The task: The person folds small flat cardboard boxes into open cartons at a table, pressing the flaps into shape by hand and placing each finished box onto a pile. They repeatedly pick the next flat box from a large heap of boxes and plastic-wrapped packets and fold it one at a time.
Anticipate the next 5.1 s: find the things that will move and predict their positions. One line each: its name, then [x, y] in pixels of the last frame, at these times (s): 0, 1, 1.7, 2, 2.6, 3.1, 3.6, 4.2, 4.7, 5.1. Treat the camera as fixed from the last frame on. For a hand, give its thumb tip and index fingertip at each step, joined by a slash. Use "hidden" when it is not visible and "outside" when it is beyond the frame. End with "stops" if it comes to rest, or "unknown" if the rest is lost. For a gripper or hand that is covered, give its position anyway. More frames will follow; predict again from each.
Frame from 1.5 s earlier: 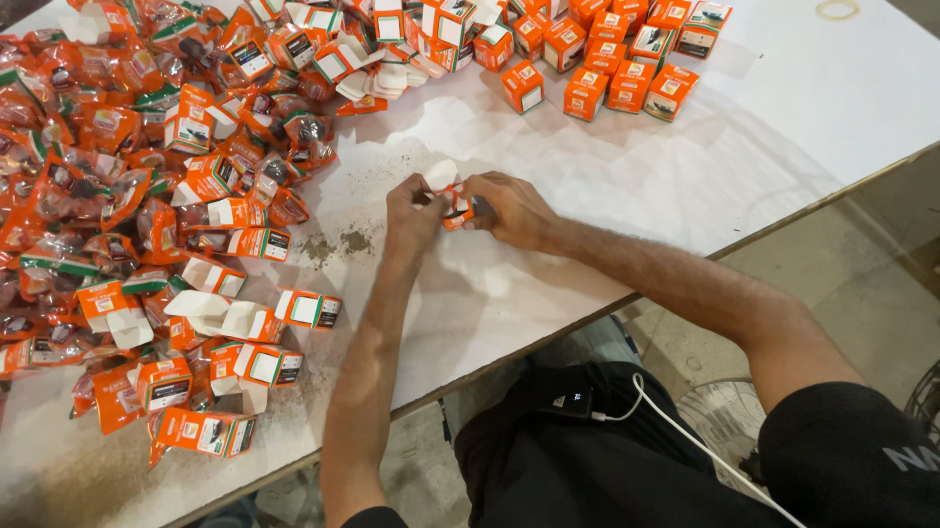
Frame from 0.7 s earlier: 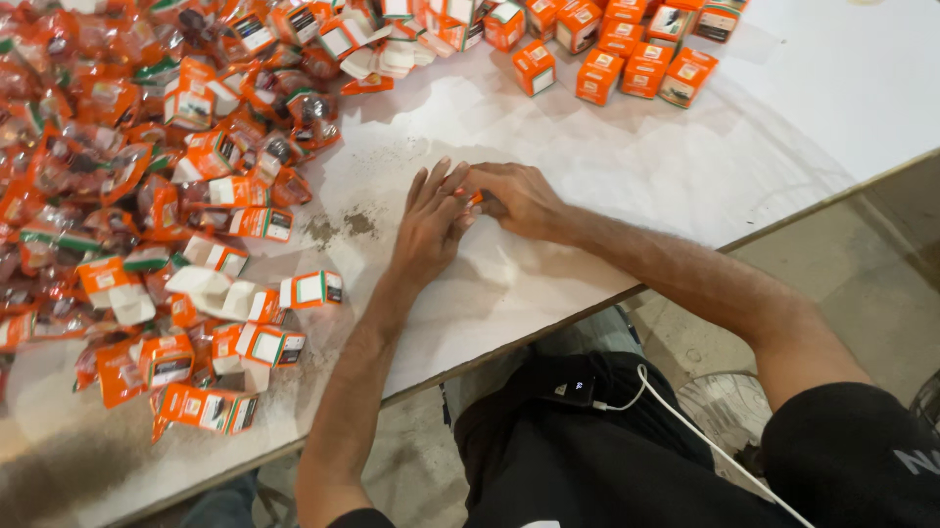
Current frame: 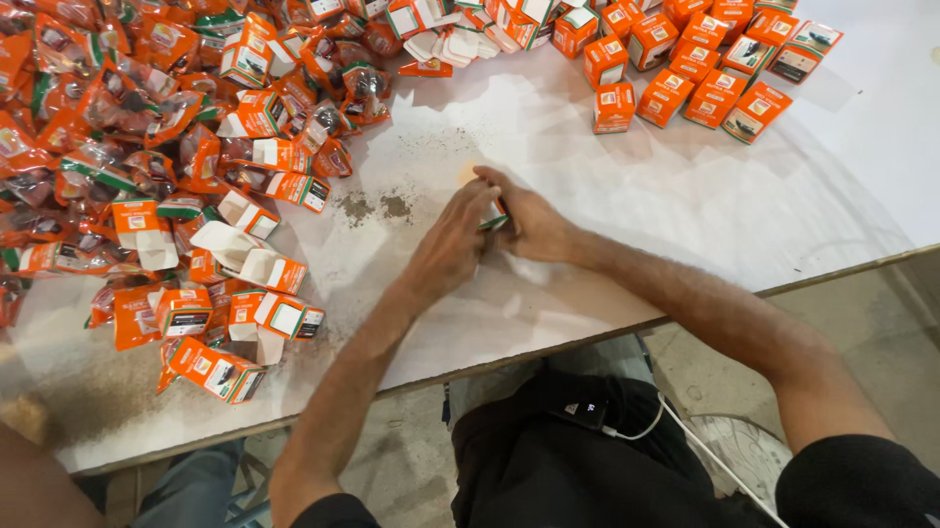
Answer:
small orange carton: [492, 210] [513, 195] [502, 197] [497, 201] [507, 194] [516, 166] [589, 87] stops
small orange carton: [298, 189] [298, 189] [298, 189] [298, 189] [298, 189] [298, 189] [395, 158] [502, 192] [516, 195] [505, 192]
orange plastic-wrapped packet: hidden [354, 182] [354, 182] [354, 182] [354, 182] [354, 182] [381, 176] [412, 168] [503, 184] [484, 184]
left hand: [478, 239]/[483, 190] [494, 204]/[493, 181] [494, 178]/[482, 178] [470, 184]/[484, 180] [495, 204]/[496, 186] [445, 202]/[441, 180] [387, 179]/[361, 156] [421, 181]/[405, 163] [500, 201]/[499, 179] [486, 183]/[473, 155]
right hand: [483, 247]/[476, 174] [498, 228]/[501, 182] [501, 219]/[496, 173] [503, 222]/[494, 187] [499, 218]/[513, 176] [522, 192]/[522, 162] [489, 219]/[485, 167] [499, 223]/[497, 181] stops

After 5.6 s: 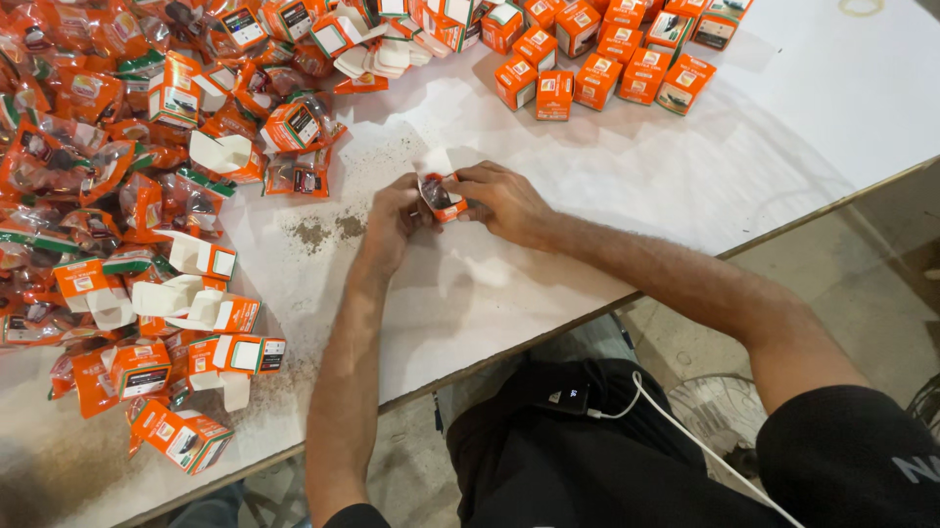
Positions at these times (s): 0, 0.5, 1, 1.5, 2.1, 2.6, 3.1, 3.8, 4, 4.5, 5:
small orange carton: [444, 198] [459, 199] [445, 199] [454, 196] [453, 201] [452, 177] [503, 102] stops
small orange carton: [292, 126] [292, 126] [292, 126] [292, 126] [292, 126] [292, 126] [370, 128] [448, 178] [448, 186] [455, 195] [457, 193]
orange plastic-wrapped packet: [297, 175] [297, 175] [297, 175] [297, 175] [297, 175] [297, 175] [297, 175] [297, 175] [302, 172] [435, 184] [454, 187]
left hand: [430, 194]/[437, 193] [436, 193]/[437, 176] [433, 192]/[438, 182] [448, 206]/[445, 195] [443, 208]/[440, 204] [422, 204]/[416, 181] [380, 161]/[376, 143] [372, 170]/[374, 169] [308, 204]/[321, 159] [428, 202]/[417, 180] [445, 212]/[443, 182]
right hand: [466, 219]/[446, 184] [460, 217]/[459, 186] [463, 217]/[462, 186] [457, 218]/[467, 180] [452, 223]/[454, 181] [460, 196]/[444, 146] [445, 193]/[453, 126] [459, 198]/[447, 157] [451, 217]/[446, 169] [452, 228]/[454, 176] [449, 222]/[448, 177]

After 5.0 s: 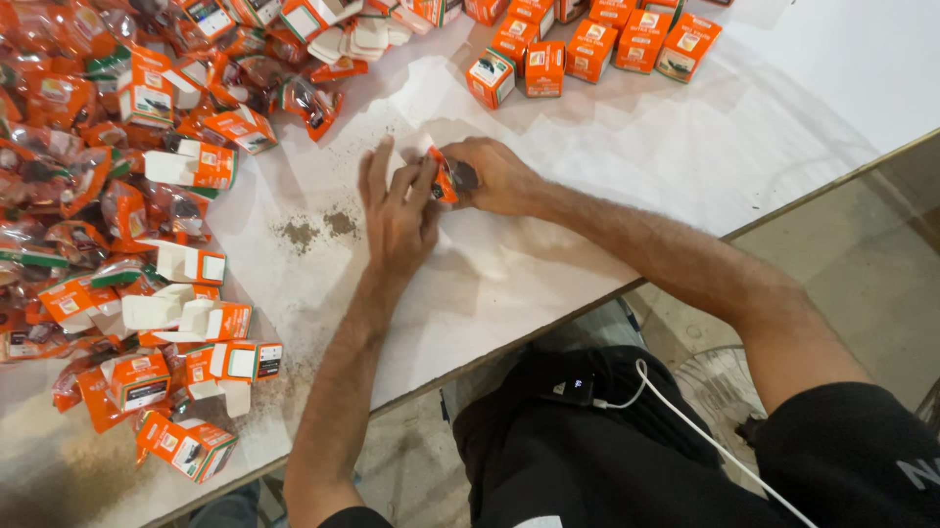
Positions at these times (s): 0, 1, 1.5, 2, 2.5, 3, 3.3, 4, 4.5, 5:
small orange carton: [448, 179] [437, 183] [440, 177] [437, 173] [520, 41] stops
small orange carton: [241, 128] [241, 128] [241, 128] [241, 128] [310, 116] [432, 176] [430, 174] [446, 183] [429, 186] [437, 183]
orange plastic-wrapped packet: [311, 106] [311, 106] [311, 106] [311, 106] [320, 105] [327, 105] [345, 166] [440, 178] hidden hidden
left hand: [438, 199]/[432, 168] [415, 166]/[419, 168] [438, 190]/[432, 167] [439, 200]/[423, 174] [287, 133]/[292, 125] [342, 107]/[316, 72] [360, 166]/[339, 149] [431, 176]/[424, 167] [419, 171]/[420, 166] [426, 181]/[424, 159]
right hand: [443, 209]/[439, 161] [459, 199]/[434, 164] [446, 198]/[453, 155] [453, 192]/[425, 140] [457, 134]/[456, 63] [444, 200]/[439, 153] [438, 196]/[420, 142] [443, 213]/[431, 164] [450, 202]/[432, 171] [443, 200]/[444, 169]

